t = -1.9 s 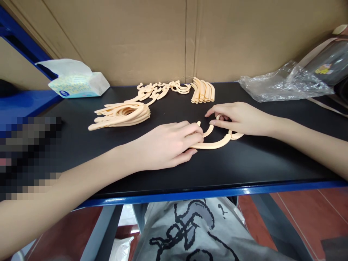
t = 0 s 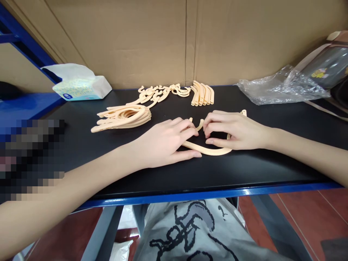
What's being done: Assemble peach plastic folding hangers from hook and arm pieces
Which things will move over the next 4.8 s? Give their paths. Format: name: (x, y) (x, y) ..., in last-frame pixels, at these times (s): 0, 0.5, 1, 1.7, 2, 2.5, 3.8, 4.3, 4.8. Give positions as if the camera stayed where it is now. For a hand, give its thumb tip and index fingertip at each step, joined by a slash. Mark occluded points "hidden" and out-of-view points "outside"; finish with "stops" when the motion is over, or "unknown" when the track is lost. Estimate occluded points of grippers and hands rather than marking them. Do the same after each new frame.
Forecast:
left hand: (199, 153)/(196, 136) (192, 139)/(195, 136) (193, 143)/(196, 137) stops
right hand: (208, 142)/(209, 141) (208, 137)/(213, 137) (208, 134)/(210, 133) (209, 134)/(209, 133) stops

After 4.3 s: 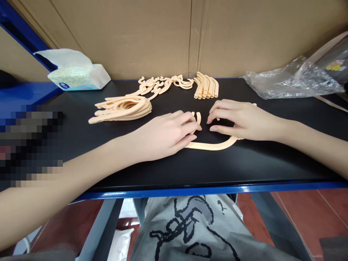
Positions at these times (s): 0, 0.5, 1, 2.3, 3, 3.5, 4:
peach notched hanger arm piece: (253, 105) (253, 105) (254, 106) (260, 109) (263, 111) stops

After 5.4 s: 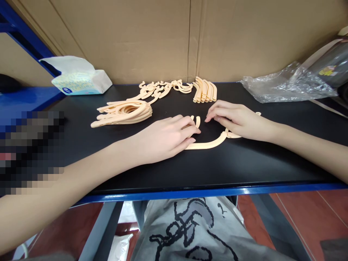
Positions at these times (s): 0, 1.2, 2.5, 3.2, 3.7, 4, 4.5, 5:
peach folding hanger body with hook: (210, 145) (216, 151) (217, 151) (219, 154) (213, 145) (214, 146) (214, 146) (210, 148)
peach notched hanger arm piece: (257, 114) hidden (257, 111) (242, 109) hidden hidden hidden hidden
left hand: (194, 139)/(198, 134) (196, 144)/(199, 134) (200, 157)/(201, 134) (199, 160)/(201, 133) (200, 155)/(203, 142) (199, 151)/(203, 146) (197, 144)/(204, 143) (189, 130)/(195, 126)
right hand: (217, 118)/(207, 124) (212, 124)/(212, 123) (214, 125)/(211, 129) (212, 142)/(207, 136) (217, 117)/(213, 117) (215, 118)/(211, 119) (211, 127)/(206, 126) (210, 138)/(206, 135)

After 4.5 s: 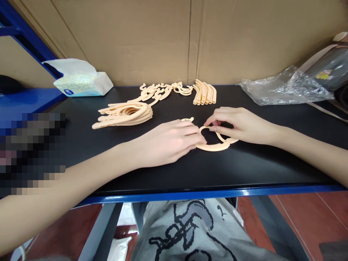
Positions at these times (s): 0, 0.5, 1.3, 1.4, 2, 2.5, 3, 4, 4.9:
peach folding hanger body with hook: (213, 148) (209, 150) (208, 157) (208, 157) (209, 159) (210, 153) (193, 149) (194, 143) (192, 139)
peach notched hanger arm piece: hidden hidden (206, 126) (206, 126) (210, 129) (215, 123) (218, 124) (220, 113) (211, 118)
left hand: (197, 145)/(203, 145) (189, 132)/(195, 128) (199, 150)/(204, 133) (200, 153)/(203, 139) (199, 165)/(208, 148) (190, 141)/(200, 146) (188, 136)/(188, 132) (199, 148)/(192, 146) (194, 143)/(187, 143)
right hand: (211, 129)/(206, 128) (210, 140)/(206, 136) (209, 137)/(202, 130) (209, 135)/(202, 129) (209, 135)/(203, 133) (219, 123)/(207, 122) (221, 122)/(220, 129) (217, 117)/(214, 124) (214, 117)/(212, 125)

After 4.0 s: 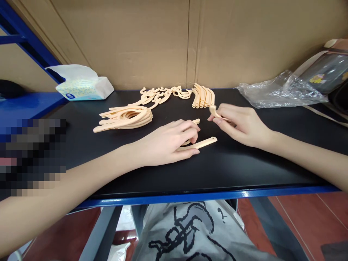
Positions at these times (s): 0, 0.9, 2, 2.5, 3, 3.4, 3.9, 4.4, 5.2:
peach folding hanger body with hook: (193, 146) (191, 142) (190, 139) (190, 140) (191, 140) stops
peach notched hanger arm piece: (218, 116) (209, 122) (212, 123) (211, 126) (211, 129) (211, 129) (212, 132) stops
left hand: (198, 151)/(191, 148) (193, 146)/(186, 145) (194, 144)/(188, 143) (195, 144)/(188, 144) (195, 145)/(188, 146) (193, 145)/(189, 145) (194, 145)/(190, 145) (193, 147)/(189, 146) (191, 149)/(190, 145)
right hand: (215, 120)/(212, 127) (212, 120)/(210, 128) (210, 127)/(209, 135) (209, 129)/(206, 133) (207, 132)/(215, 137) (207, 132)/(214, 136) (207, 137)/(211, 139) (206, 142)/(211, 139) (206, 142)/(210, 140)

